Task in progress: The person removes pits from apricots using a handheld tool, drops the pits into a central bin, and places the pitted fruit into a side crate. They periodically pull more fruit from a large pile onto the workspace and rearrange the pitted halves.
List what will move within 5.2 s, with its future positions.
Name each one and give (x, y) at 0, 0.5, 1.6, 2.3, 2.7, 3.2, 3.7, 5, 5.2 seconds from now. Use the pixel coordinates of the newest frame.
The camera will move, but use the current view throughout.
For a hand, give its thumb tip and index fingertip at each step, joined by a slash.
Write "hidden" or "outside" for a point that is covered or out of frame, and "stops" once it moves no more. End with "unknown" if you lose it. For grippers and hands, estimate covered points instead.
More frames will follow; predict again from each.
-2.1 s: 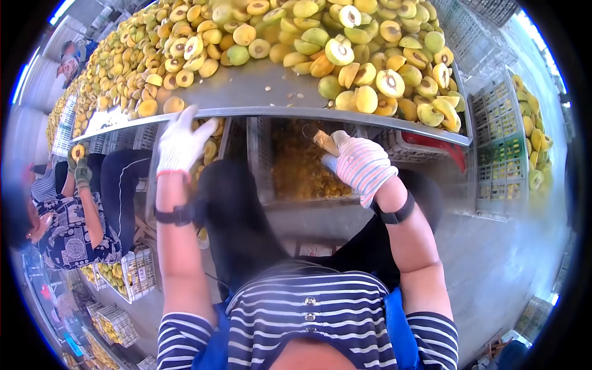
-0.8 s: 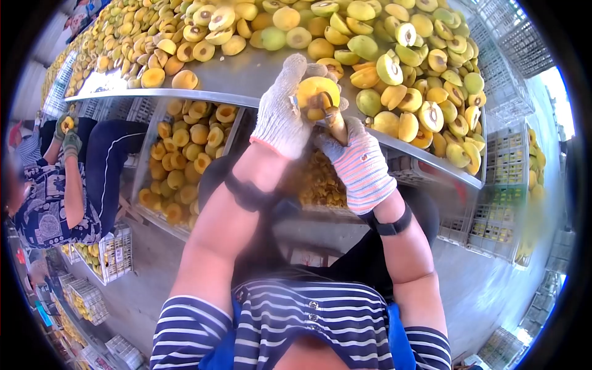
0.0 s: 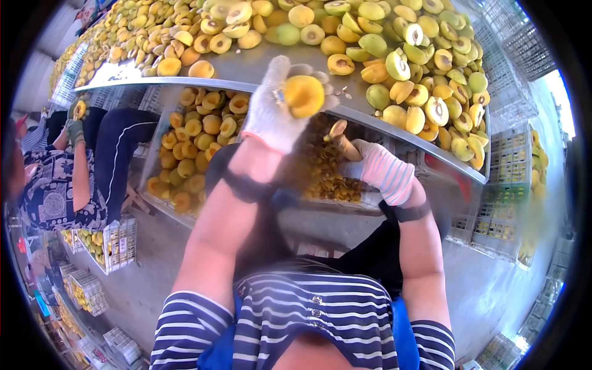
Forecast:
wooden-handled pitting tool: (344, 145) (376, 141) (332, 126) (349, 131) (359, 147) (386, 146) (420, 116) (339, 136) (333, 142)
yellow apricot half: (340, 65) (340, 65) (318, 103) (352, 112) (323, 105) hidden hidden hidden hidden
orange-yellow apricot half: hidden hidden hidden hidden hidden hidden (390, 117) (344, 110) (346, 118)
left hand: (276, 57)/(305, 69) (351, 73)/(337, 48) (314, 67)/(334, 77) (353, 78)/(362, 92) (319, 65)/(335, 82) (389, 78)/(366, 55) (377, 111)/(373, 81) (348, 85)/(349, 88) (351, 89)/(358, 94)
right hand: (350, 163)/(354, 158) (367, 161)/(378, 150) (323, 145)/(335, 118) (342, 147)/(335, 156) (356, 170)/(355, 171) (382, 164)/(393, 154) (396, 123)/(393, 118) (320, 155)/(315, 145) (320, 163)/(315, 159)

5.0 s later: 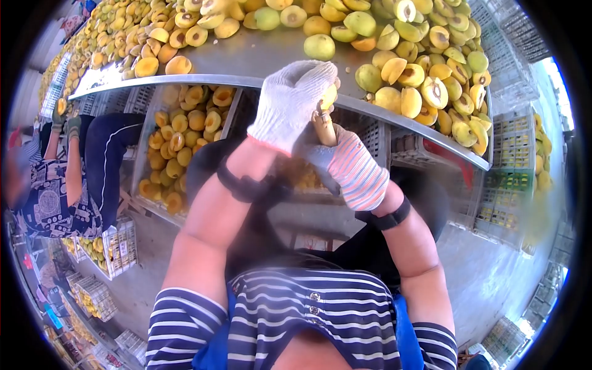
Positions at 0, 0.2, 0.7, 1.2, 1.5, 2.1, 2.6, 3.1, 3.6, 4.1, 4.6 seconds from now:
wooden-handled pitting tool: (324, 126) (316, 135) (351, 145) (387, 112) (347, 107) (310, 103) (321, 110) (308, 115) (298, 139) (362, 147) (405, 123)
orange-yellow apricot half: (327, 96) (330, 106) (196, 119) hidden hidden hidden hidden hidden hidden hidden hidden
green-skinned apricot half: (319, 47) (319, 47) (319, 47) (311, 62) (305, 73) (297, 77) (316, 79) (312, 90) (317, 119) hidden hidden
left hand: (330, 68)/(333, 70) (332, 72)/(342, 77) (194, 82)/(195, 80) (336, 51)/(327, 37) (289, 35)/(318, 47) (275, 55)/(290, 50) (306, 66)/(313, 55) (298, 57)/(312, 59) (322, 94)/(329, 95) (219, 77)/(195, 67) (367, 71)/(371, 53)
right hand: (303, 149)/(298, 137) (302, 160)/(297, 154) (342, 173)/(348, 159) (363, 127)/(370, 120) (329, 126)/(345, 117) (291, 132)/(290, 120) (298, 132)/(302, 136) (289, 137)/(292, 137) (285, 159)/(287, 161) (348, 179)/(353, 171) (376, 138)/(379, 134)

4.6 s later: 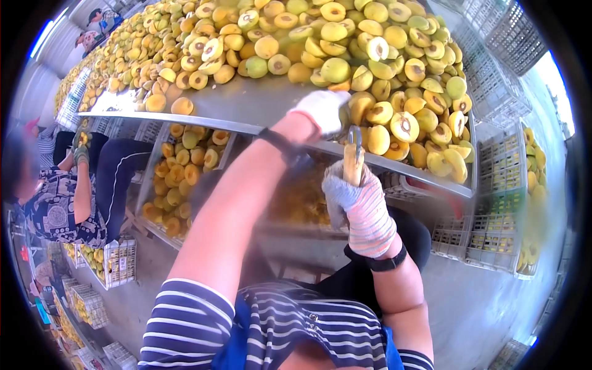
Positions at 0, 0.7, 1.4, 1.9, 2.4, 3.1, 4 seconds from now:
wooden-handled pitting tool: (353, 159) (284, 144) (276, 163) (304, 184) (355, 164) (357, 141) (307, 132)
greenish apricot half: (343, 115) (261, 130) (276, 143) (213, 143) hidden hidden hidden
yellow apricot half: (361, 105) (361, 105) (361, 105) (361, 105) hidden hidden (305, 113)
left hand: (338, 113)/(344, 95) (254, 104)/(270, 107) (268, 104)/(287, 121) (196, 104)/(221, 117) (348, 120)/(350, 104) (336, 120)/(345, 112) (282, 105)/(290, 92)
right hand: (324, 175)/(329, 171) (274, 163)/(287, 148) (258, 187)/(259, 182) (305, 207)/(313, 189) (332, 176)/(346, 166) (328, 146)/(336, 139) (294, 147)/(310, 133)

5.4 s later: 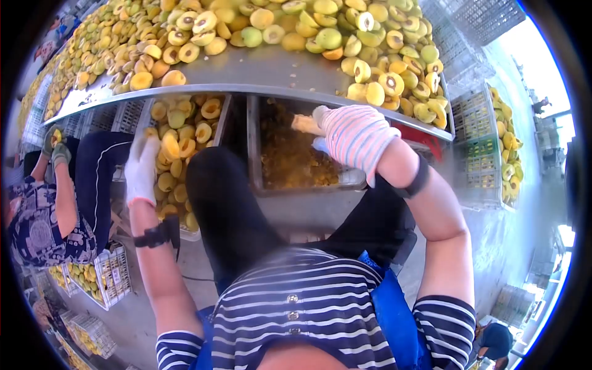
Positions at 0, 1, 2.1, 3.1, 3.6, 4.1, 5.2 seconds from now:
wooden-handled pitting tool: (306, 124) (278, 339) (430, 82) outside outside outside (354, 65)
heap of apricot halves: (324, 18) (324, 18) (324, 18) (296, 4) (289, 12) (300, 45) (329, 43)
left hand: (154, 139)/(150, 135) (187, 203)/(183, 203) (394, 101)/(395, 87) outside outside (276, 11)/(260, 7) (327, 54)/(332, 52)
right hand: (321, 143)/(331, 127) (452, 253)/(467, 248) (422, 89)/(429, 78) outside outside (320, 6)/(323, 1) (332, 72)/(338, 56)

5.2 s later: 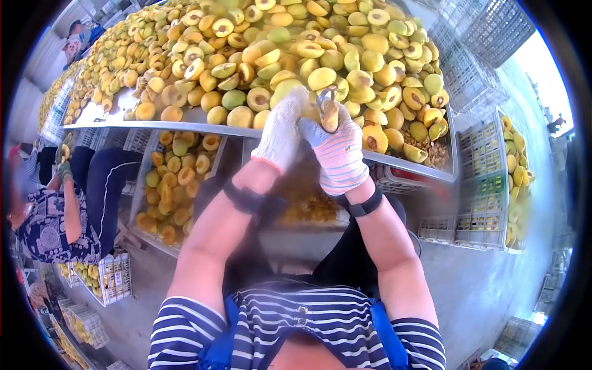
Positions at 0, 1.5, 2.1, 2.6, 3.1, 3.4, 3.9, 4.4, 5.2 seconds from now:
wooden-handled pitting tool: (328, 111) (294, 137) (276, 149) (315, 178) (324, 136) (297, 131) (278, 137) (286, 146) (286, 162)
yellow apricot half: (288, 91) (281, 117) (278, 131) hidden hidden hidden hidden hidden hidden
yellow apricot half: hidden hidden hidden (288, 123) (287, 102) (279, 113) (269, 119) (285, 127) (255, 124)
left hand: (299, 100)/(308, 95) (277, 99)/(283, 96) (275, 100)/(291, 106) (194, 114)/(181, 107) (283, 91)/(295, 85) (268, 97)/(281, 88) (261, 109)/(270, 96) (279, 109)/(289, 109) (239, 90)/(268, 101)
right hand: (302, 121)/(313, 100) (293, 144)/(301, 139) (266, 170)/(275, 176) (327, 183)/(330, 177) (319, 156)/(314, 149) (290, 155)/(279, 146) (262, 157)/(261, 149) (276, 167)/(271, 165) (279, 190)/(284, 187)

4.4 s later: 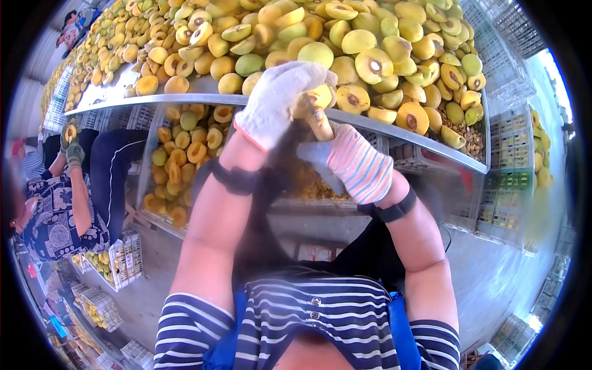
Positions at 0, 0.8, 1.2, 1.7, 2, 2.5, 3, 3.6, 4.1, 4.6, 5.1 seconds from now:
wooden-handled pitting tool: (318, 121) (322, 144) (356, 138) (370, 106) (351, 93) (319, 102) (320, 119) (313, 127) (304, 133) (333, 163) (370, 119)
yellow apricot half: (316, 98) (280, 94) hidden hidden hidden hidden hidden hidden hidden hidden hidden
yellow apricot half: (352, 99) (352, 99) (352, 99) (323, 89) (300, 81) (293, 86) (310, 96) (312, 103) (308, 111) (244, 126) hidden
left hand: (313, 76)/(324, 76) (261, 50)/(299, 65) (319, 90)/(295, 79) (336, 92)/(322, 77) (303, 71)/(297, 57) (283, 57)/(298, 57) (298, 63)/(310, 67) (314, 72)/(318, 77) (313, 83)/(320, 86) (236, 82)/(257, 87) (343, 84)/(349, 71)
right hand: (306, 147)/(299, 144) (315, 180)/(318, 173) (351, 158)/(358, 143) (355, 126)/(350, 116) (328, 109)/(332, 102) (309, 125)/(303, 115) (295, 140)/(296, 124) (309, 166)/(286, 156) (288, 162)/(288, 161) (339, 185)/(337, 176) (361, 144)/(366, 135)

